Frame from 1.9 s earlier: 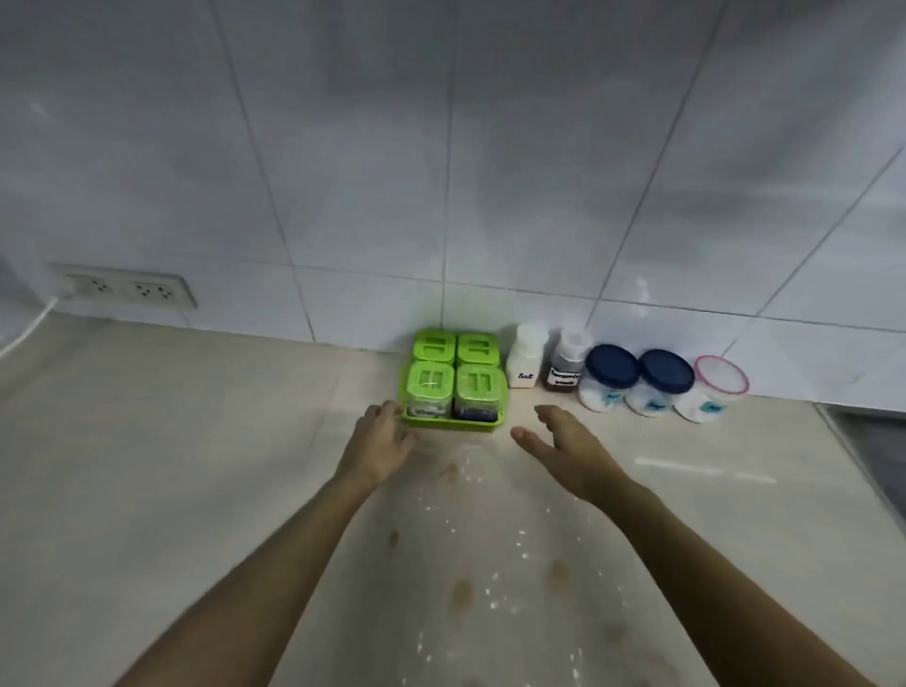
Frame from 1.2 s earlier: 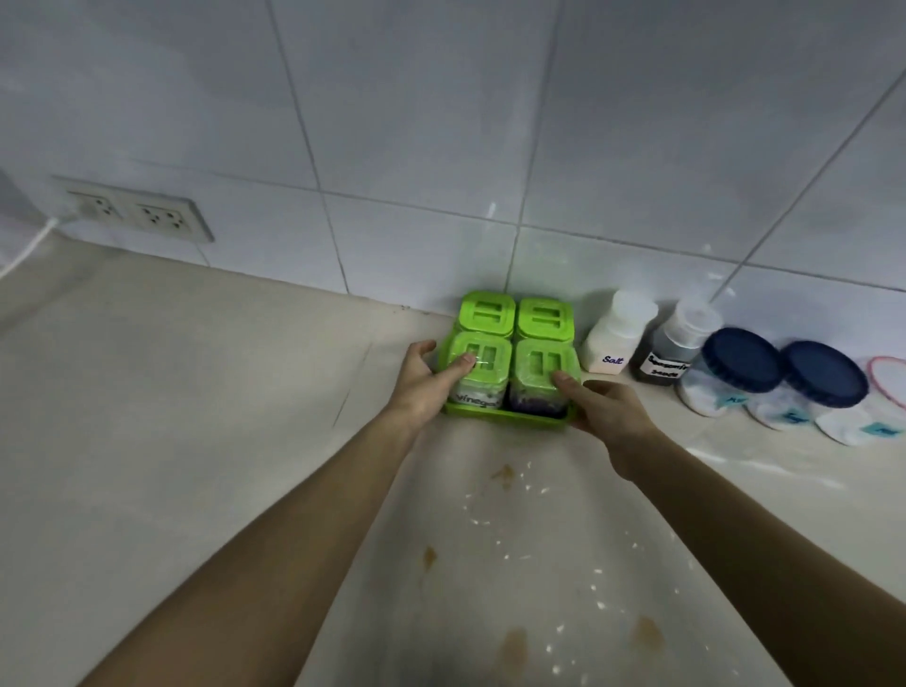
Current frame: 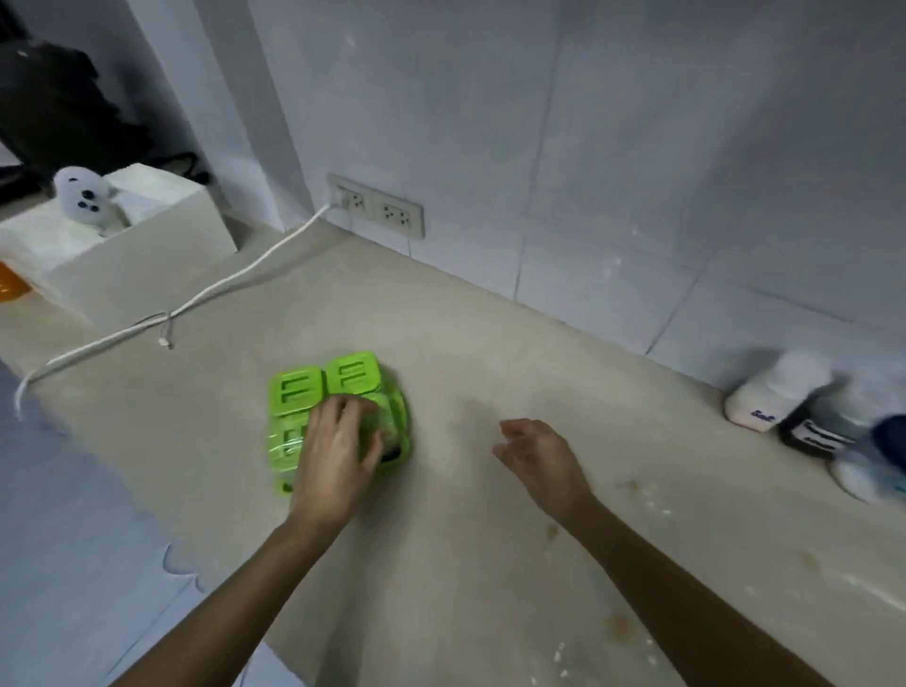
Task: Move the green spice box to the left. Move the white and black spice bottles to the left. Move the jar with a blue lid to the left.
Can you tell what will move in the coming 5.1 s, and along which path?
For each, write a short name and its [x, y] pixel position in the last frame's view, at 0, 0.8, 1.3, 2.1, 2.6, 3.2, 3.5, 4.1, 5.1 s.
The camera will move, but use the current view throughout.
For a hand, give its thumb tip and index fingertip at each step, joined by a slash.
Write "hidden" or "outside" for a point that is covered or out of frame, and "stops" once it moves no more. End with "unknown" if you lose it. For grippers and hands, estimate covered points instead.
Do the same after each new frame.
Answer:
white salt bottle: [773, 391] [803, 398] [627, 374] [413, 369] stops
black spice bottle: [835, 416] [832, 414] [694, 375] [462, 366] [431, 359] stops
jar with blue lid: [875, 462] [875, 462] [875, 462] [875, 462] [875, 462] outside outside [511, 434] [451, 420]
jar with blue lid: outside outside outside outside outside outside outside [612, 431] [516, 410]
left hand: [388, 441]/[385, 418] [807, 394]/[818, 354] [639, 368]/[637, 324] [423, 363]/[421, 325] [566, 366]/[557, 342] outside outside [529, 464]/[513, 398] [563, 590]/[563, 552]
right hand: [513, 451]/[518, 431] [849, 413]/[873, 379] [701, 369]/[718, 333] [448, 357]/[457, 316] [642, 440]/[654, 402] outside outside [597, 456]/[614, 378] [691, 578]/[700, 538]

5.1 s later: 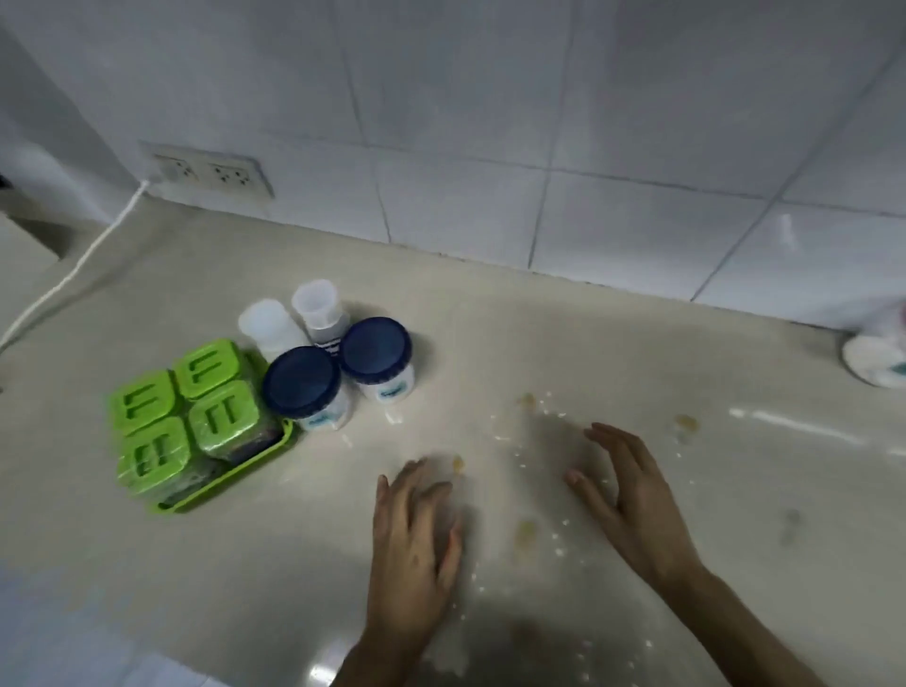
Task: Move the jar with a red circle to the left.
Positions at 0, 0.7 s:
clear jar with red-rimmed lid: [879, 348] [847, 340]
left hand: [457, 520]/[453, 484] [835, 463]/[803, 410]
right hand: [570, 473]/[582, 432] [893, 369]/outside

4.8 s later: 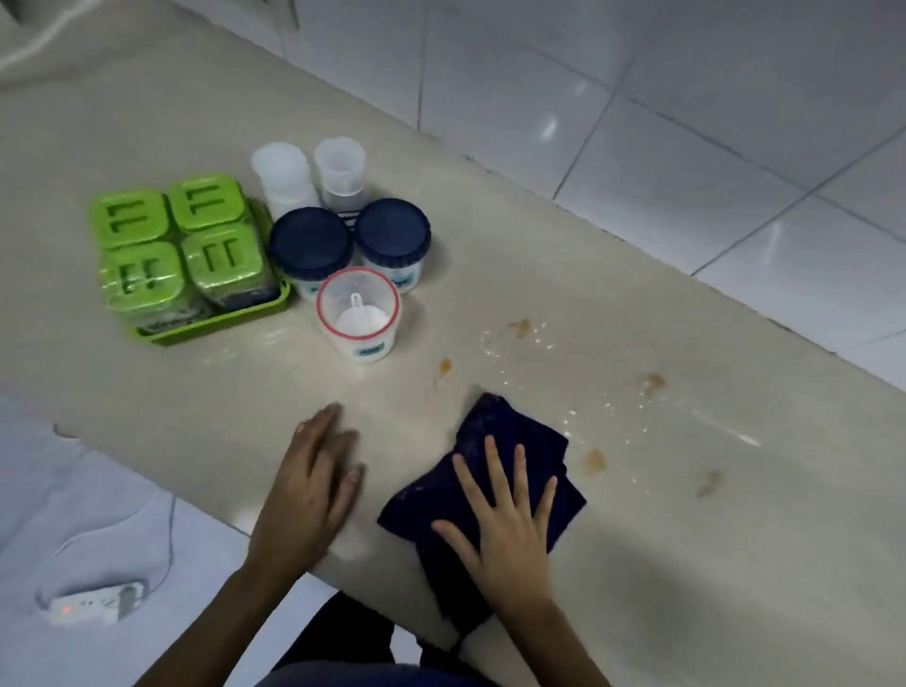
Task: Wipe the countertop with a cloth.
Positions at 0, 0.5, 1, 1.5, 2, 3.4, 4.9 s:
dark blue cloth: [484, 499] [439, 495] [510, 506] [522, 396] [459, 414] [698, 441] [630, 392]
left hand: [359, 463]/[351, 432] [349, 460]/[340, 432] [354, 463]/[347, 436] [355, 462]/[346, 435] [356, 461]/[346, 436] [512, 529]/[498, 483] [502, 525]/[493, 484]
right hand: [443, 510]/[468, 452] [399, 548]/[410, 447] [453, 524]/[474, 465] [492, 409]/[503, 367] [417, 444]/[412, 392] [631, 417]/[655, 381] [575, 387]/[589, 353]

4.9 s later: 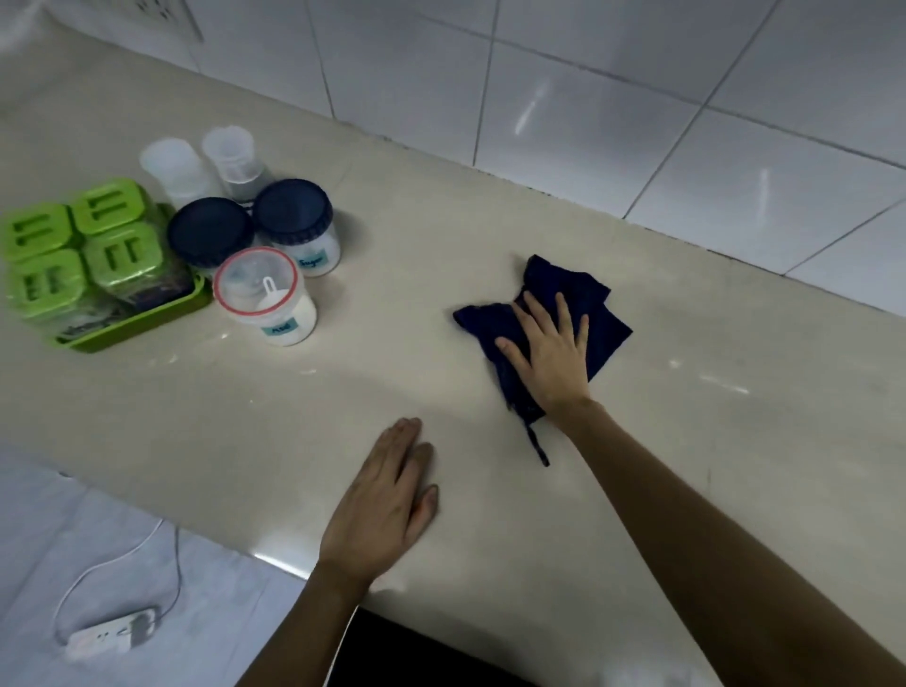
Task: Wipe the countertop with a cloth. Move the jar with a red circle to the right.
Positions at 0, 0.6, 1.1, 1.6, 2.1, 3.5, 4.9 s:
clear jar with red-rimmed lid: [266, 295] [266, 295] [266, 295] [266, 295] [266, 295] [266, 295] [493, 306]
dark blue cloth: [544, 333] [577, 503] [472, 309] [517, 379] [528, 457] [767, 608] [767, 608]
left hand: [434, 485]/[425, 447] [434, 486]/[424, 448] [436, 484]/[426, 443] [434, 487]/[426, 438] [437, 486]/[427, 437] [458, 515]/[456, 474] [434, 395]/[434, 366]
right hand: [503, 341]/[517, 308] [522, 519]/[522, 463] [421, 316]/[431, 285] [493, 401]/[491, 360] [471, 493]/[478, 432] [637, 563]/[647, 524] [469, 328]/[517, 282]

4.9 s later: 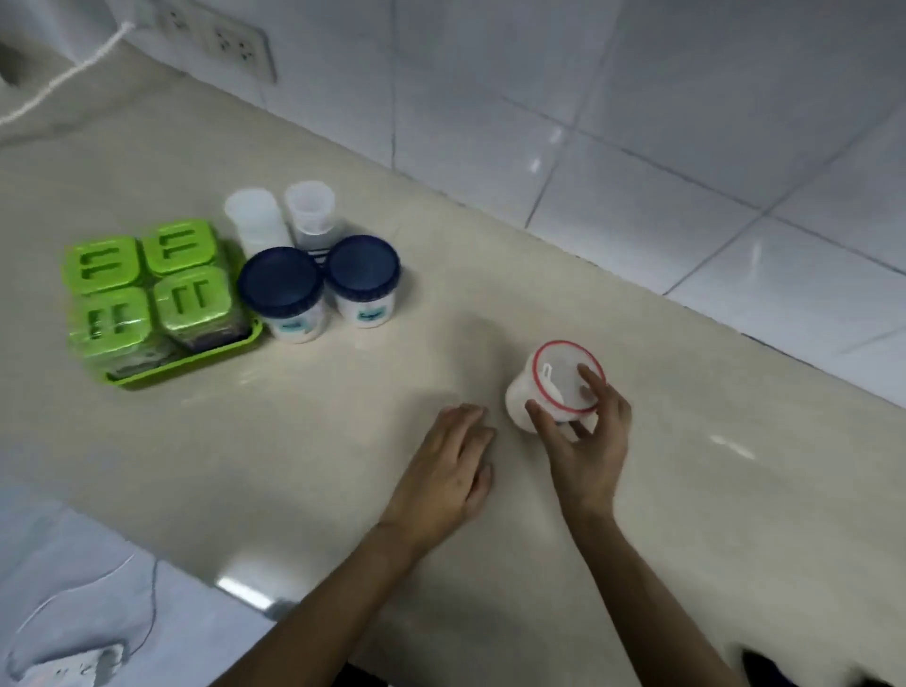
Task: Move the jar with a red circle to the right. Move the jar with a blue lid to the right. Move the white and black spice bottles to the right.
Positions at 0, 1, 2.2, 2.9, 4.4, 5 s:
white salt bottle: [259, 222] [259, 222] [259, 222] [259, 222] [259, 222] [269, 239]
jar with blue lid: [286, 293] [286, 293] [296, 296] [614, 333] [691, 307] [691, 307]
jar with blue lid: [362, 280] [362, 280] [376, 283] [725, 352] hidden hidden
clear jar with red-rimmed lid: [556, 385] [827, 359] hidden [833, 352] stops
left hand: [485, 465]/[484, 433] [585, 477]/[569, 435] [317, 312]/[275, 269] [661, 365]/[644, 307] [335, 329]/[339, 305] [275, 233]/[274, 187]
right hand: [530, 405]/[581, 364] [789, 361]/[857, 348] [345, 311]/[377, 253] [731, 361]/[788, 342] [421, 347]/[421, 316] [307, 232]/[315, 187]

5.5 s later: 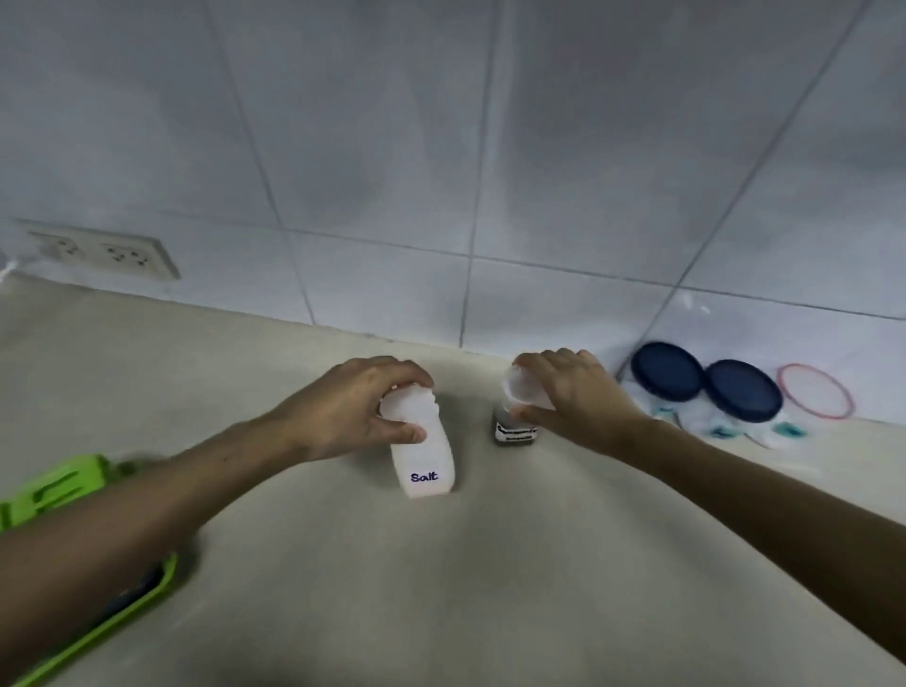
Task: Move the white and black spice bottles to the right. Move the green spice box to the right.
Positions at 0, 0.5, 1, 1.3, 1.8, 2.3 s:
green spice box tray: [78, 545] [78, 545] [78, 545] [78, 545] [126, 525] [242, 482]
white salt bottle: [419, 442] [556, 359] [564, 358] stops
black spice bottle: [520, 407] [608, 363] stops
left hand: [434, 432]/[445, 387] [577, 352]/[582, 315] [560, 411]/[561, 377] [425, 637]/[423, 597] outside [112, 575]/[71, 557]
right hand: [519, 406]/[525, 362] [611, 357]/[624, 320] [619, 398]/[643, 359] [459, 575]/[467, 536] [100, 567]/[173, 520] [241, 522]/[265, 499]

